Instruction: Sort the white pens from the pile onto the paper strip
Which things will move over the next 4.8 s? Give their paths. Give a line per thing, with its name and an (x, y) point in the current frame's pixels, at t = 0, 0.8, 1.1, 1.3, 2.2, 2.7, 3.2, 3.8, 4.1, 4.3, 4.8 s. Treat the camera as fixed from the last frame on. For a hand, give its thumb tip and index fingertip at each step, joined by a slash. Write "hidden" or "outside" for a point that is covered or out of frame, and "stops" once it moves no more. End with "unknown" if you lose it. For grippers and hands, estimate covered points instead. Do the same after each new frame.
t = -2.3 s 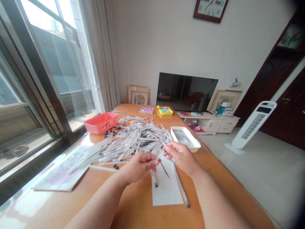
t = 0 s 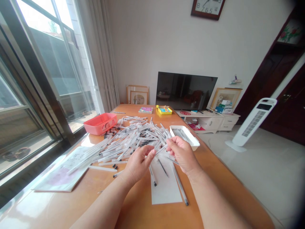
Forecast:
translucent white pen: (160, 151) (174, 146) (170, 141) (159, 142) (150, 148) (146, 149) (146, 150) (148, 148) (150, 145) (152, 145) (157, 145)
left hand: (155, 154)/(156, 153) (158, 160)/(159, 161) (154, 148)/(154, 143) (146, 142)/(146, 140) (143, 141)/(143, 141) (142, 142)/(142, 143) (141, 143)/(142, 144) (136, 140)/(136, 141) (138, 141)/(138, 139) (140, 142)/(139, 141) (146, 145)/(145, 148)
right hand: (169, 139)/(169, 144) (181, 135)/(183, 142) (184, 133)/(183, 139) (175, 138)/(176, 141) (159, 149)/(161, 149) (153, 154)/(153, 155) (152, 155)/(152, 155) (162, 149)/(161, 154) (164, 148)/(163, 150) (166, 145)/(166, 147) (166, 142)/(164, 140)

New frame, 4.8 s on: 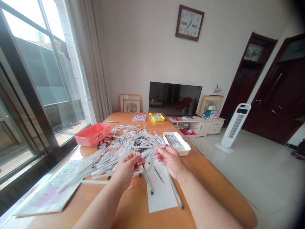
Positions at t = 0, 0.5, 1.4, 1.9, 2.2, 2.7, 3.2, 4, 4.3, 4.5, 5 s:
translucent white pen: (152, 153) (165, 139) (177, 140) hidden hidden hidden hidden hidden hidden hidden hidden
translucent white pen barrel: hidden hidden hidden hidden hidden (148, 158) (148, 155) (135, 148) (134, 148) (133, 147) (136, 153)
thin black ink refill: (159, 174) (159, 174) (159, 174) (159, 174) (159, 174) (159, 174) (159, 174) (156, 168) (155, 165) (154, 164) (156, 156)
left hand: (141, 153)/(140, 157) (143, 155)/(144, 157) (131, 149)/(130, 153) (126, 147)/(124, 151) (125, 147)/(123, 150) (129, 148)/(128, 152) (144, 157)/(144, 153) (138, 151)/(138, 153) (137, 151)/(137, 152) (136, 151)/(137, 153) (139, 153)/(140, 157)
right hand: (160, 149)/(158, 147) (163, 141)/(163, 146) (180, 142)/(179, 139) (160, 156)/(158, 156) (152, 164)/(146, 163) (155, 159)/(151, 159) (157, 154)/(156, 151) (158, 172)/(153, 163) (157, 173)/(152, 162) (157, 171)/(155, 165) (158, 149)/(158, 151)

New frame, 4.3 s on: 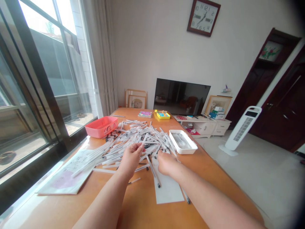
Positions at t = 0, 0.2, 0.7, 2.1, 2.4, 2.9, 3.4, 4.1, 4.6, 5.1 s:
translucent white pen barrel: (144, 141) (143, 141) (146, 147) (156, 154) (156, 153) (154, 153) (144, 146) (136, 146) (135, 145) (134, 148)
thin black ink refill: (162, 160) (162, 159) (165, 151) (163, 147) (160, 149) hidden hidden hidden hidden hidden
left hand: (147, 144)/(146, 146) (146, 145)/(146, 147) (149, 147)/(149, 150) (158, 156)/(158, 160) (158, 155)/(158, 160) (159, 154)/(157, 158) (147, 142)/(145, 154) (138, 141)/(139, 152) (136, 139)/(139, 150) (134, 144)/(139, 147)
right hand: (164, 167)/(159, 157) (164, 166)/(162, 160) (166, 145)/(167, 146) (169, 141)/(167, 137) (164, 144)/(159, 144) (158, 149)/(153, 144) (156, 156)/(154, 158) (158, 161)/(155, 162) (150, 170)/(150, 168) (147, 171)/(148, 168)

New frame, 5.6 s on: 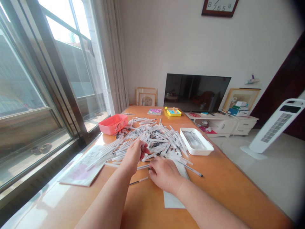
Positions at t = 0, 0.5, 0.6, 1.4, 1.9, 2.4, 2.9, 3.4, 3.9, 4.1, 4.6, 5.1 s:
translucent white pen barrel: (143, 147) (152, 151) (155, 152) (161, 157) (160, 158) (161, 159) (163, 158) (162, 155) stops
small black pen tip: hidden (163, 152) (164, 152) (165, 157) (165, 158) (164, 159) (166, 156) hidden hidden hidden hidden hidden
left hand: (143, 143)/(146, 146) (152, 147)/(153, 154) (154, 150)/(156, 157) (159, 156)/(159, 163) (159, 157)/(160, 164) (160, 158)/(160, 165) (165, 159)/(165, 165) (164, 156)/(163, 162) (163, 156)/(164, 161) stops
right hand: (153, 170)/(153, 170) (166, 156)/(165, 155) (168, 155)/(167, 154) (171, 159)/(169, 160) (172, 160)/(168, 161) (171, 161)/(168, 162) (170, 157)/(170, 160) (167, 151)/(169, 159) (167, 149)/(170, 161) (167, 151)/(169, 158) (168, 149)/(170, 159) (166, 151)/(171, 159)

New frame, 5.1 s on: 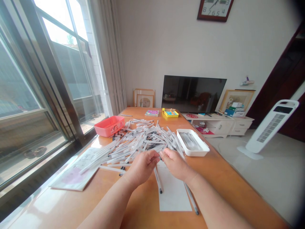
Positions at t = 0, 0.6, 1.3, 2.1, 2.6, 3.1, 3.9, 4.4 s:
translucent white pen barrel: (158, 156) (159, 155) (160, 155) (159, 153) (140, 152) (138, 152) (139, 153) (143, 150)
left hand: (159, 159)/(160, 161) (159, 159)/(158, 161) (160, 159)/(159, 163) (159, 157)/(158, 162) (144, 142)/(142, 146) (139, 141)/(138, 146) stops
right hand: (161, 153)/(166, 161) (164, 149)/(168, 158) (165, 148)/(167, 157) (167, 146)/(166, 154) (171, 153)/(168, 152) (168, 154)/(168, 153) (165, 157)/(165, 154) (162, 153)/(164, 152)

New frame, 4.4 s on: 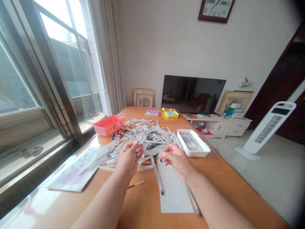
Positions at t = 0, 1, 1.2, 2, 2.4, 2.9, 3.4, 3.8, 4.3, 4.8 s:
translucent white pen barrel: (144, 150) (149, 149) (150, 148) (151, 149) (150, 150) (152, 147) (161, 148) (173, 139) (169, 148) (191, 139)
left hand: (140, 141)/(136, 145) (147, 143)/(143, 147) (148, 144)/(144, 147) (149, 145)/(145, 147) (149, 144)/(146, 146) (151, 145)/(150, 145) (158, 151)/(155, 153) (159, 150)/(158, 153) (163, 154)/(162, 157) (159, 151)/(158, 151)
right hand: (164, 154)/(166, 153) (161, 152)/(161, 152) (162, 151)/(162, 152) (162, 150)/(162, 153) (162, 151)/(162, 154) (167, 146)/(167, 146) (168, 145)/(167, 145) (173, 141)/(171, 141) (172, 146)/(172, 144) (195, 139)/(196, 138)

